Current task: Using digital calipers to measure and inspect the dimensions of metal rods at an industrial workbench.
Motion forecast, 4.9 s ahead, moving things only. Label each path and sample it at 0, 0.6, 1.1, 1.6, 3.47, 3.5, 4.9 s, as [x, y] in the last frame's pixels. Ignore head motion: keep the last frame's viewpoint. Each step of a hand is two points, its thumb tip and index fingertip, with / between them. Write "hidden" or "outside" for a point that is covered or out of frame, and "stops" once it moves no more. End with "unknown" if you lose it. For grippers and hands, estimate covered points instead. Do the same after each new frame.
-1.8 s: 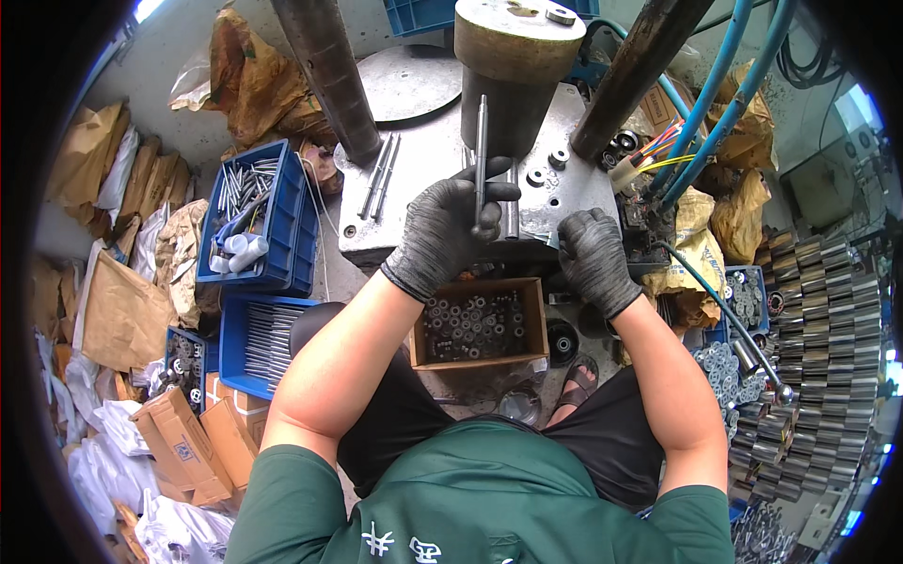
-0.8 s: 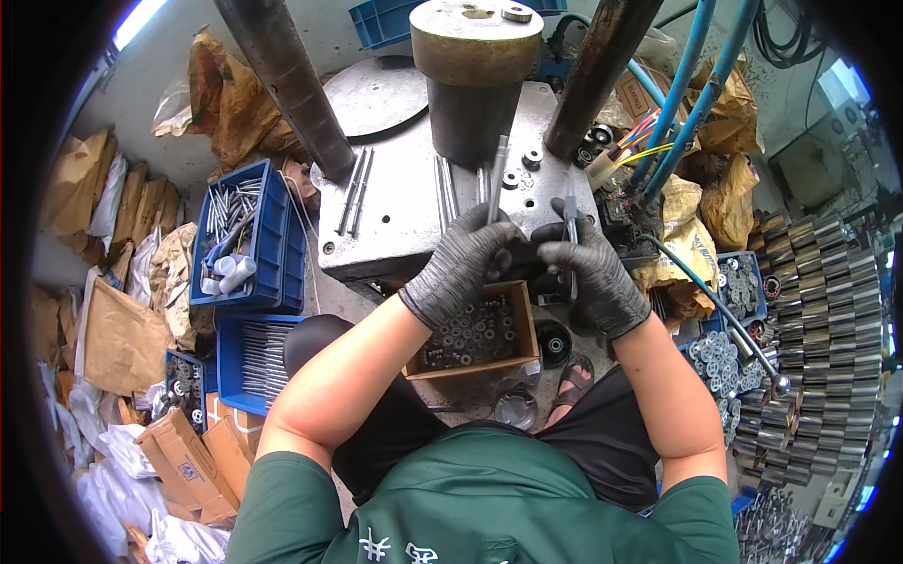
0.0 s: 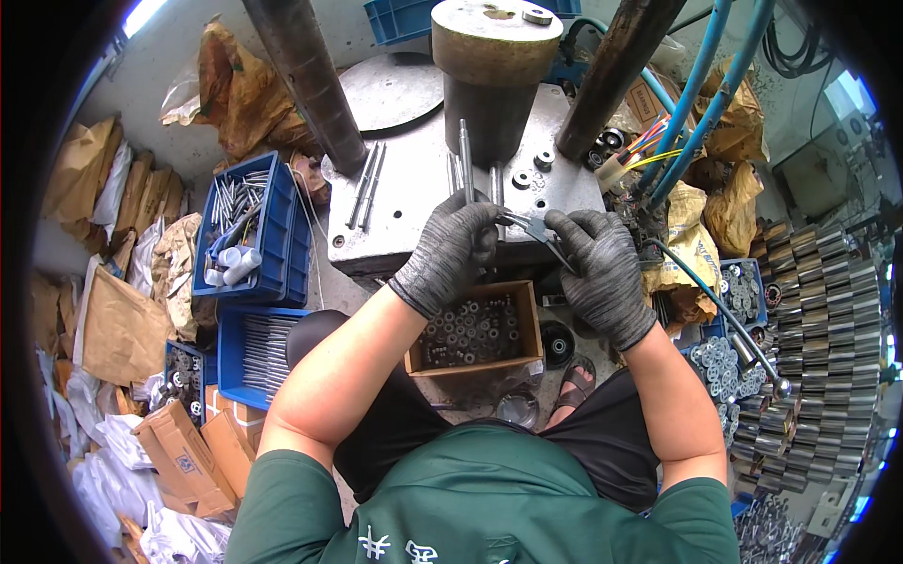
steel rod: [467, 178] [472, 179] [521, 201] [531, 229] [388, 166] [388, 165] [374, 188]
steel rod: [451, 182] [451, 182] [451, 182] [451, 182] [451, 182] [451, 182] [428, 181]
metal plier-like hand tool: [545, 234] [544, 236] [604, 217] [603, 247] [605, 227] [603, 227] [602, 178]
left hand: [492, 207]/[489, 208] [497, 211]/[493, 210] [500, 214]/[511, 201] [501, 237]/[519, 219] [388, 196]/[395, 172] [387, 195]/[392, 177] [431, 201]/[423, 171]
right hand: [563, 248]/[553, 219] [577, 257]/[553, 221] [595, 239]/[598, 207] [608, 271]/[598, 238] [603, 252]/[598, 228] [601, 246]/[595, 223] [584, 195]/[589, 183]

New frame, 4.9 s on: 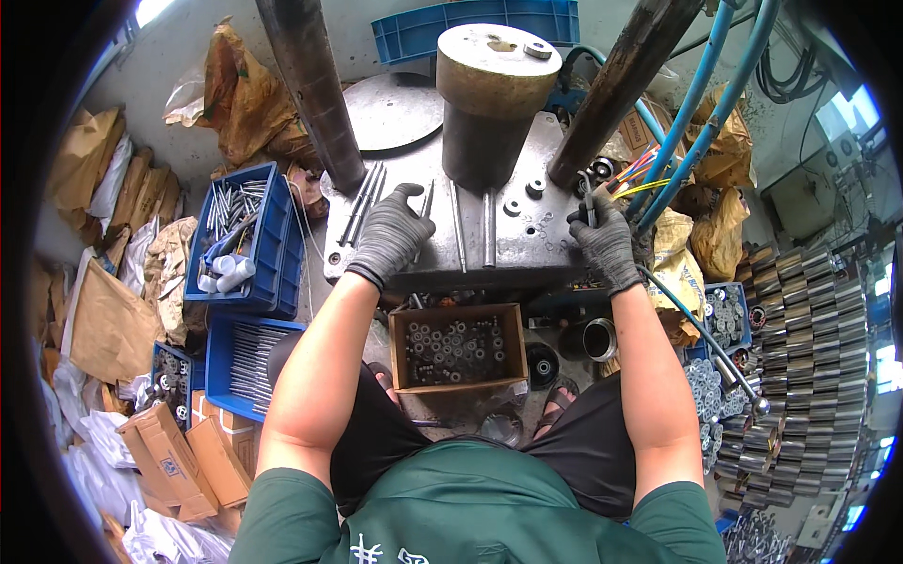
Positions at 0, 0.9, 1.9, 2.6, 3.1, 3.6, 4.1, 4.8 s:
steel rod: [425, 210] [442, 208] [496, 224] [474, 224] [498, 223] [514, 235] [530, 261] [529, 257]
metal plier-like hand tool: [588, 204] [566, 269] [570, 251] [568, 254] [566, 255] [594, 249] [580, 279] [545, 290]
left hand: [423, 223]/[416, 192] [449, 218]/[457, 198] [510, 247]/[512, 256] [492, 234]/[490, 238] [488, 239]/[495, 238] [496, 252]/[494, 237] [500, 257]/[508, 251] [487, 268]/[517, 247]
right hand: [571, 221]/[576, 209] [572, 271]/[570, 259] [553, 274]/[550, 251] unknown

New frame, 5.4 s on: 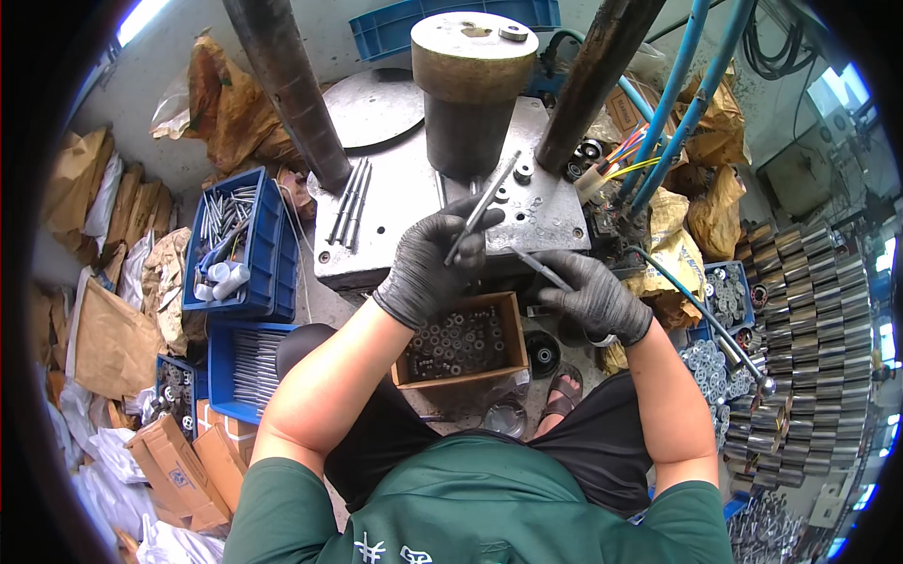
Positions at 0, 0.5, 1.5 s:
steel rod: [481, 209] [483, 186] [495, 215]
metal plier-like hand tool: [543, 271] [561, 244] [567, 235]
left hand: [460, 221]/[489, 195] [461, 214]/[477, 185] [513, 251]/[510, 245]
right hand: [546, 297]/[532, 262] [572, 253]/[565, 232] [535, 257]/[539, 226]

